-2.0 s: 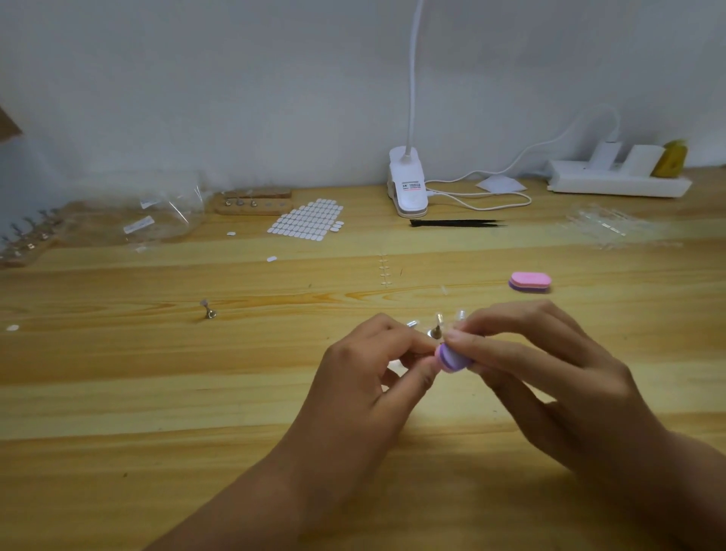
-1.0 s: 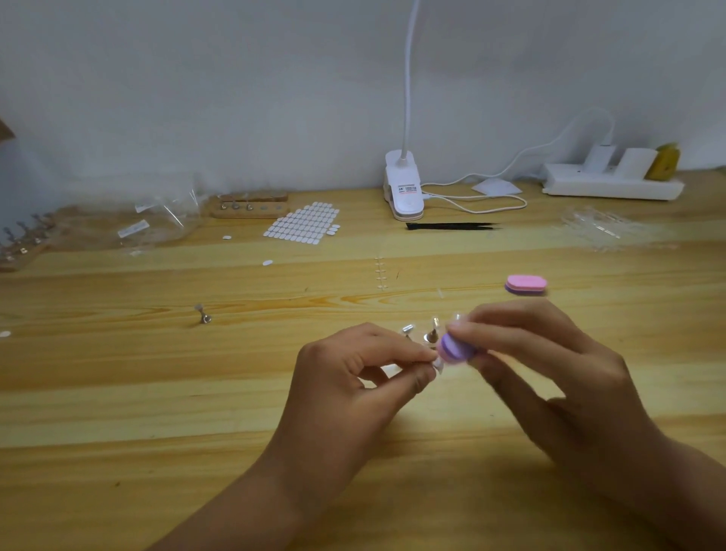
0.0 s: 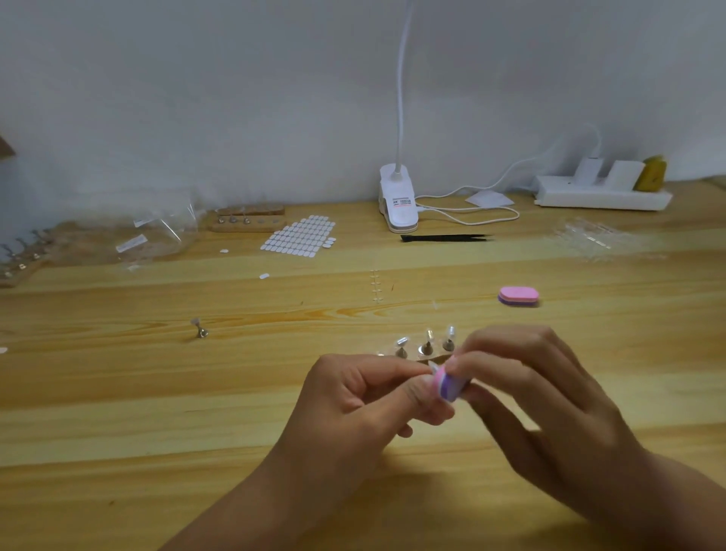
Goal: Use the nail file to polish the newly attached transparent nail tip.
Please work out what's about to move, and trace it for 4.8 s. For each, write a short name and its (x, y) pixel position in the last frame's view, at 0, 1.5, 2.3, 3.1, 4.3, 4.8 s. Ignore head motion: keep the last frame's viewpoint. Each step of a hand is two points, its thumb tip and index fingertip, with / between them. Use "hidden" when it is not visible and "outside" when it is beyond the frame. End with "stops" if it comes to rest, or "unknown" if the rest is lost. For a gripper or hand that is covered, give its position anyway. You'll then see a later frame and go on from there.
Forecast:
pink and purple nail buffer: (450, 384) (461, 371) (459, 374) (458, 387) (439, 379) (436, 387)
left hand: (440, 380)/(453, 378) (434, 368)/(455, 389) (436, 367)/(444, 412) (433, 375)/(446, 422) (439, 382)/(454, 374) (436, 390)/(448, 373)
right hand: (468, 373)/(451, 356) (474, 369)/(465, 346) (470, 369)/(464, 350) (471, 376)/(460, 356) (472, 368)/(440, 343) (470, 369)/(440, 343)

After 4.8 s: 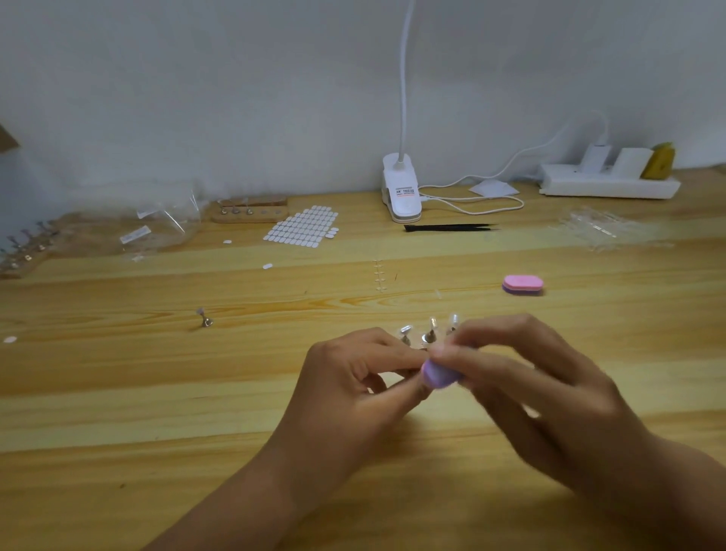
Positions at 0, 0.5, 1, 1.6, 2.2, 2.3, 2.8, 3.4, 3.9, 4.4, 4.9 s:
pink and purple nail buffer: (440, 373) (463, 337) (464, 358) (477, 331) (461, 343) (460, 339) (448, 345) (455, 362) (454, 364) (449, 361) (464, 334)
clear nail tip on metal stand: hidden (438, 365) (440, 356) (453, 366) (365, 314) (379, 331) (387, 340) stops
clear nail tip on metal stand: (405, 334) (405, 334) (405, 334) (405, 334) (405, 334) (405, 334) (405, 334) (439, 343) (442, 351) (439, 348) (439, 342)
left hand: (440, 376)/(452, 359) (435, 371)/(447, 361) (448, 361)/(456, 359) (441, 359)/(458, 395) (368, 316)/(383, 316) (382, 330)/(391, 328) (417, 343)/(415, 324) (448, 355)/(446, 342) (455, 368)/(452, 351) (456, 364)/(452, 351) (447, 352)/(453, 359)
right hand: (474, 355)/(444, 330) (488, 337)/(462, 313) (483, 351)/(465, 333) (493, 336)/(480, 311) (477, 341)/(461, 321) (477, 340)/(460, 319) (467, 349)/(450, 328) (475, 360)/(464, 334) (477, 356)/(461, 341) (471, 355)/(458, 339) (482, 334)/(470, 318)

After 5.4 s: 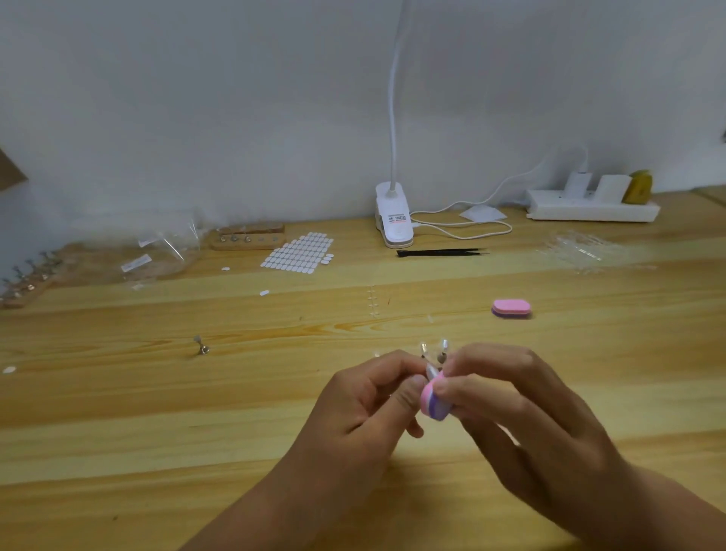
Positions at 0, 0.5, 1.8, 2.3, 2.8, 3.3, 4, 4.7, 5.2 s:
pink and purple nail buffer: (437, 399) (454, 367) (440, 390) (431, 394) (455, 367) (448, 376) (490, 365) (490, 370) (480, 378)
clear nail tip on metal stand: (431, 374) (426, 374) hidden hidden (421, 375) (413, 369) (437, 386) (443, 394) (442, 401)
left hand: (431, 376)/(451, 390) (424, 374)/(441, 394) (436, 379)/(451, 395) (431, 379)/(449, 384) (415, 371)/(431, 413) (410, 371)/(431, 404) (436, 385)/(449, 398) (440, 393)/(452, 398) (441, 403)/(456, 405)
right hand: (462, 389)/(442, 370) (470, 371)/(456, 350) (462, 383)/(444, 364) (458, 383)/(437, 362) (474, 367)/(456, 346) (470, 371)/(450, 349) (463, 372)/(442, 373) (455, 386)/(447, 396) (441, 393)/(441, 405)

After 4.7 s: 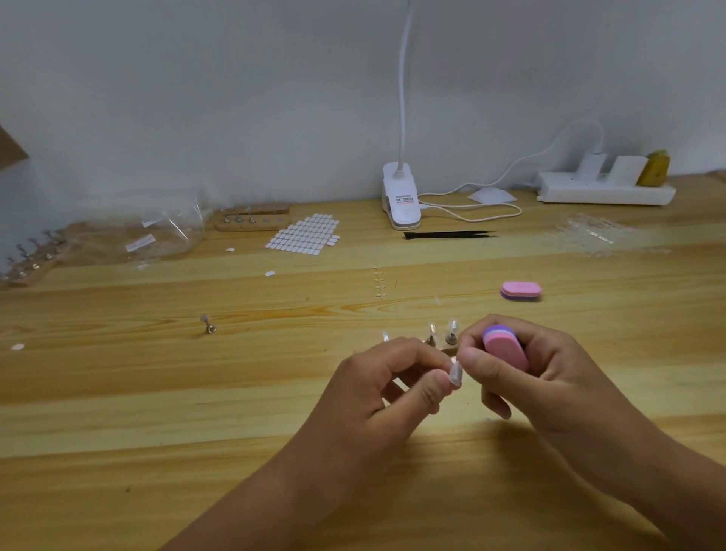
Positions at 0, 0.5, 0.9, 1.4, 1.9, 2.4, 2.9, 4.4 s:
pink and purple nail buffer: (505, 348) (494, 356) (497, 350) (527, 364) (461, 366) (472, 338) (478, 351) (473, 325)
clear nail tip on metal stand: (455, 373) (454, 379) (439, 357) (458, 366) (457, 388) (447, 369) (442, 373) (391, 302)
left hand: (452, 371)/(463, 377) (453, 381)/(468, 383) (441, 360)/(450, 366) (470, 394)/(452, 340) (467, 396)/(473, 349) (463, 389)/(460, 352) (451, 394)/(461, 340) (404, 314)/(391, 295)
right hand: (469, 364)/(459, 374) (454, 370)/(453, 383) (458, 374)/(450, 347) (471, 356)/(460, 342) (473, 366)/(443, 335) (489, 342)/(469, 314) (479, 371)/(466, 351) (482, 336)/(470, 310)

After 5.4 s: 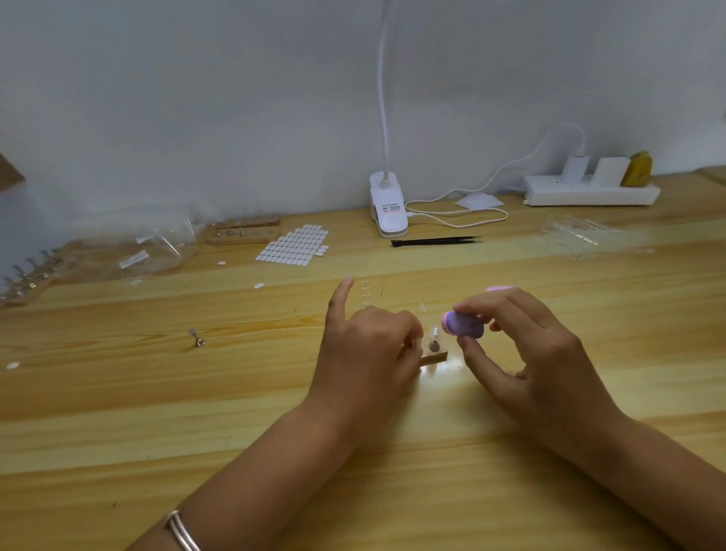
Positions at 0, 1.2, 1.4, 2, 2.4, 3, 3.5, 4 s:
pink and purple nail buffer: (463, 324) (437, 349) (425, 367) (423, 376) (435, 358) (423, 371) stops
left hand: (414, 341)/(415, 344) (443, 394)/(439, 346) (444, 396)/(446, 352) (443, 401)/(446, 357) (434, 399)/(436, 357) (434, 400)/(439, 354) (437, 402)/(445, 362) (436, 395)/(439, 350)
right hand: (467, 343)/(458, 315) (452, 356)/(437, 332) (445, 369)/(424, 342) (446, 367)/(426, 349) (453, 360)/(434, 338) (445, 366)/(427, 347) (449, 371)/(427, 353) (447, 368)/(429, 344)

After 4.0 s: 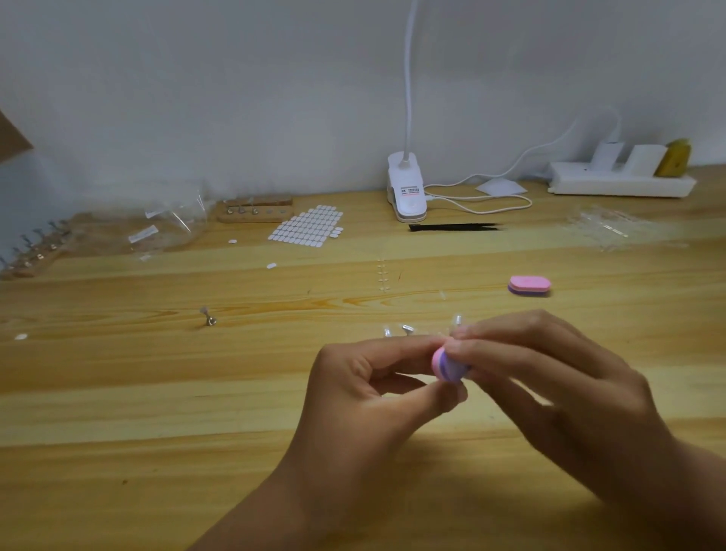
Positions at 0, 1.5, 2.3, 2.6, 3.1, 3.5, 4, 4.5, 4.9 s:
pink and purple nail buffer: (449, 364) (470, 339) (452, 374) (452, 374) (462, 354) (472, 339) (462, 355) (462, 369) (459, 373)
left hand: (466, 386)/(473, 338) (446, 361)/(458, 359) (447, 364)/(462, 365) (447, 366)/(463, 363) (448, 356)/(462, 363) (431, 353)/(459, 377) (437, 352)/(451, 392) (451, 357)/(463, 398) (449, 361)/(465, 407)
right hand: (476, 358)/(459, 332) (493, 346)/(471, 322) (471, 365)/(455, 346) (468, 366)/(457, 348) (473, 357)/(465, 338) (483, 347)/(472, 330) (479, 350)/(460, 336) (474, 363)/(467, 343) (478, 365)/(463, 344)

